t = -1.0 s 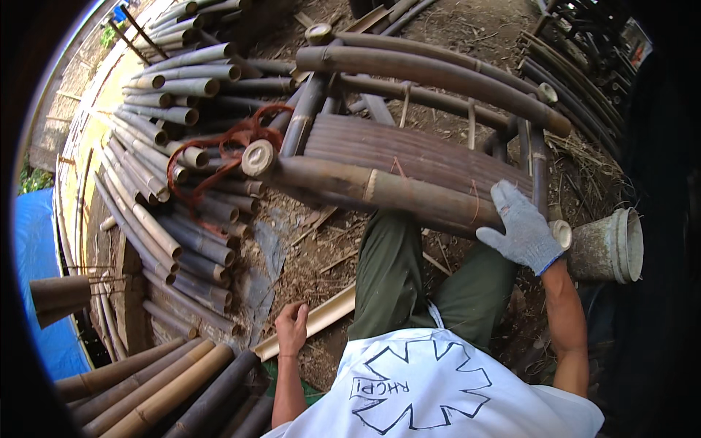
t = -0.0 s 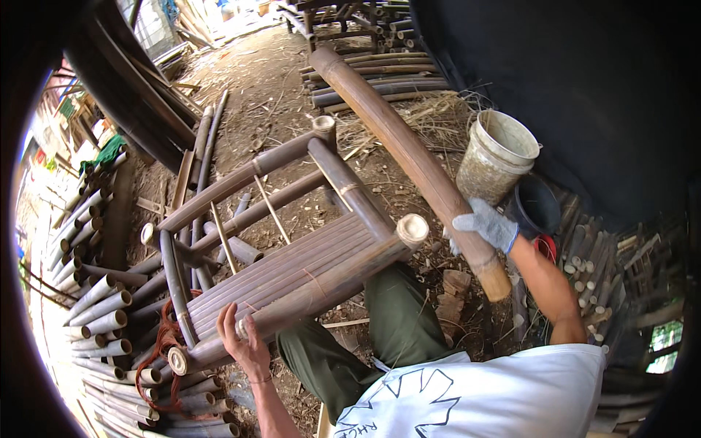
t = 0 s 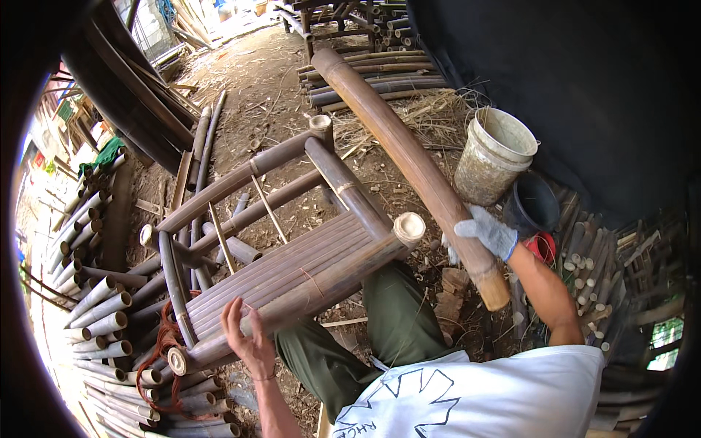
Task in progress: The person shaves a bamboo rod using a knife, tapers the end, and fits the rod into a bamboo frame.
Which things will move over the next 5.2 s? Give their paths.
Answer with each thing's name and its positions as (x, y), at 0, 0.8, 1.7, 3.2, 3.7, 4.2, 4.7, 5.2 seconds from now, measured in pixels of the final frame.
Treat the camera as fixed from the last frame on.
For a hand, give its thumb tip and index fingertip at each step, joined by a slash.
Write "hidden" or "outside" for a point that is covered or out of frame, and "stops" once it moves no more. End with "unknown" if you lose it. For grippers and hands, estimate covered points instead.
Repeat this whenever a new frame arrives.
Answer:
thick brown bamboo rod: (409, 160) (221, 221) (255, 257) (259, 247) (254, 234) (260, 239) (252, 244) (242, 251)
left hand: (252, 311)/(238, 298) (219, 268)/(203, 230) (282, 256)/(262, 232) (247, 272)/(234, 240) (254, 260)/(236, 224) (252, 266)/(239, 231) (265, 259)/(239, 226) (273, 253)/(246, 229)
right hand: (459, 231)/(443, 218) (383, 244)/(396, 192) (386, 172)/(384, 171) (381, 195)/(373, 181) (381, 187)/(378, 177) (374, 196)/(370, 185) (377, 197)/(376, 177) (384, 189)/(384, 172)

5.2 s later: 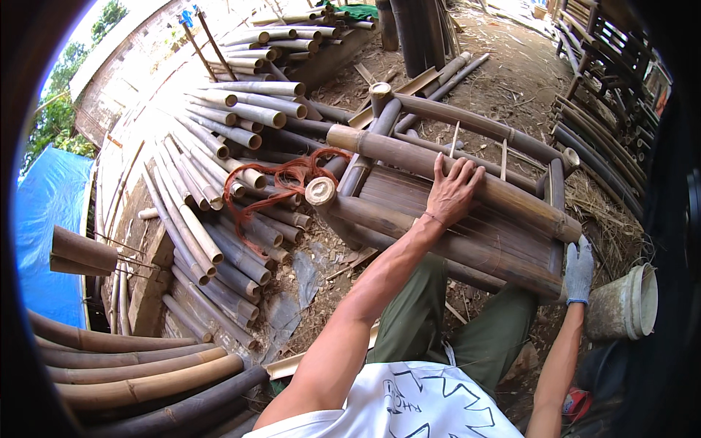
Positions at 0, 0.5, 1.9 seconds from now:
thick brown bamboo rod: (460, 177) (463, 177) (481, 177)
left hand: (477, 203)/(481, 167) (465, 197)/(471, 163) (455, 189)/(464, 154)
right hand: (573, 244)/(580, 233) (570, 242)/(576, 228) (467, 433)/(471, 433)

